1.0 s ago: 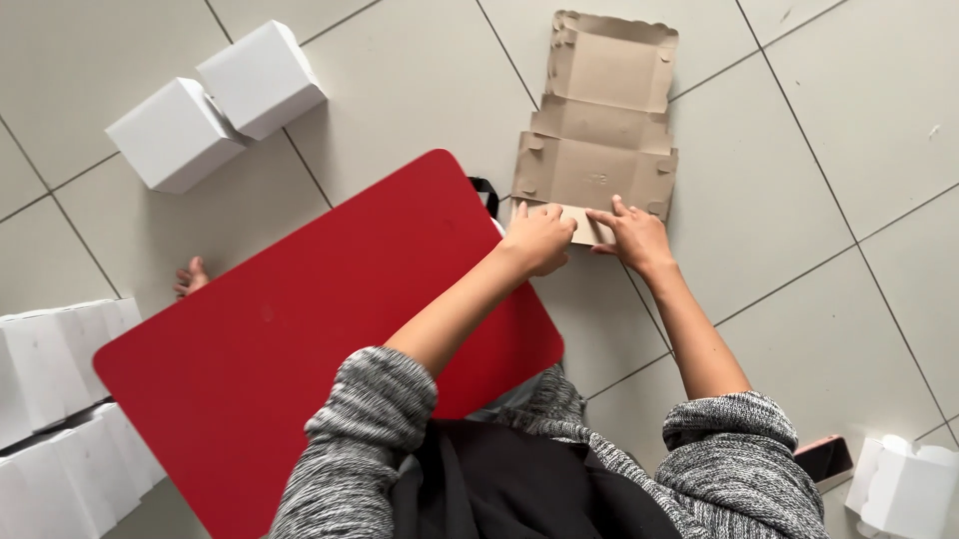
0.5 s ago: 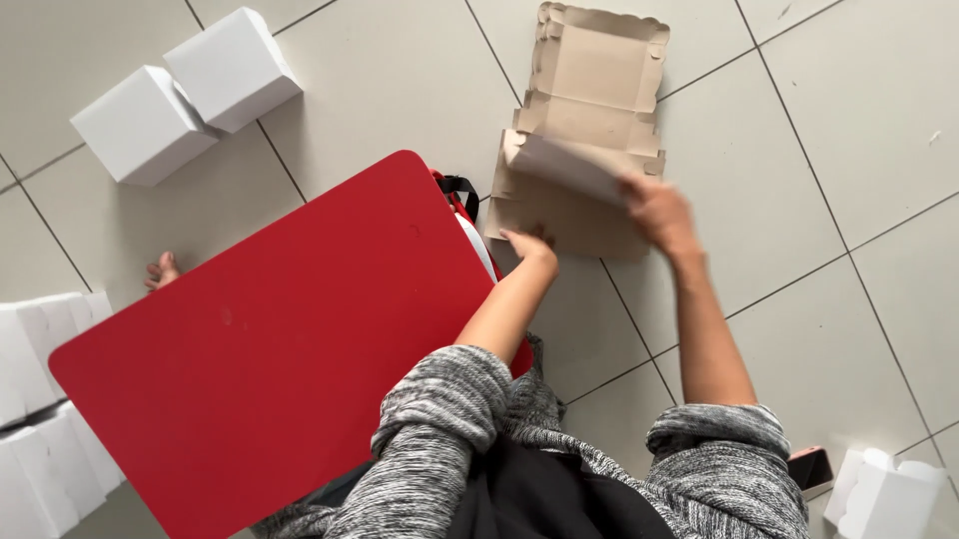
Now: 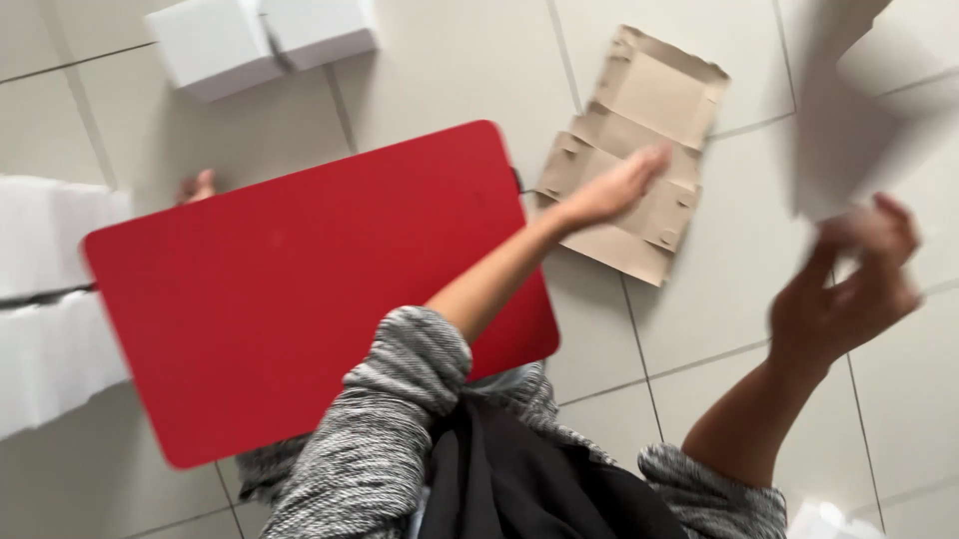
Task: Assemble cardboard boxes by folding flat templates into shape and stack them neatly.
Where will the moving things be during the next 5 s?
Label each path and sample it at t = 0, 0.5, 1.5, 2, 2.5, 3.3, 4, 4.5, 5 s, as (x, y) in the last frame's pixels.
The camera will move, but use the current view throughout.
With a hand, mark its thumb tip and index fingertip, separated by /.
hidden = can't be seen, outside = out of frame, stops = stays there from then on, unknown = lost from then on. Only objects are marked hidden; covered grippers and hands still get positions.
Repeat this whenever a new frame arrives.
brown and white cardboard box template: (854, 112) (335, 251) (354, 286) (341, 253) (342, 249) (346, 257) (358, 257) (272, 269) (149, 349)
left hand: (651, 175)/(657, 158) (227, 191)/(204, 161) (360, 408)/(368, 384) (300, 286)/(274, 261) (304, 258)/(250, 219) (299, 248)/(262, 208) (305, 190)/(299, 185) (201, 316)/(171, 311) (258, 391)/(249, 381)
right hand: (850, 220)/(825, 233) (402, 348)/(400, 348) (449, 379)/(428, 370) (402, 243)/(393, 222) (385, 240)/(373, 188) (373, 226)/(376, 183) (410, 202)/(416, 139) (375, 250)/(376, 245) (273, 363)/(273, 380)

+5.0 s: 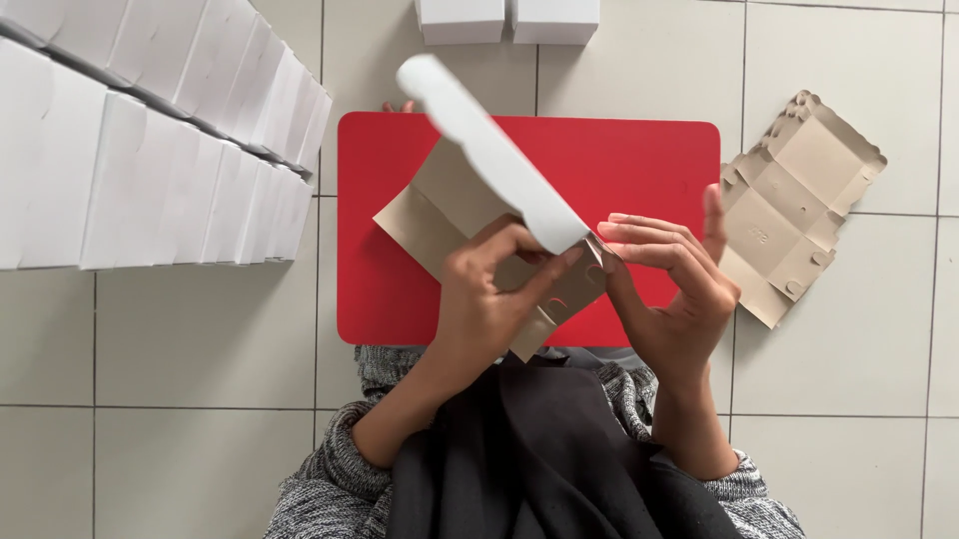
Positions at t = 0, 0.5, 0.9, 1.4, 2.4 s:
left hand: (579, 264)/(556, 258) (558, 268)/(566, 260) (555, 271)/(562, 253) (535, 289)/(536, 298) (520, 258)/(514, 193)
right hand: (599, 245)/(605, 257) (574, 256)/(583, 271) (562, 266)/(569, 269) (623, 174)/(620, 129) (542, 197)/(553, 199)

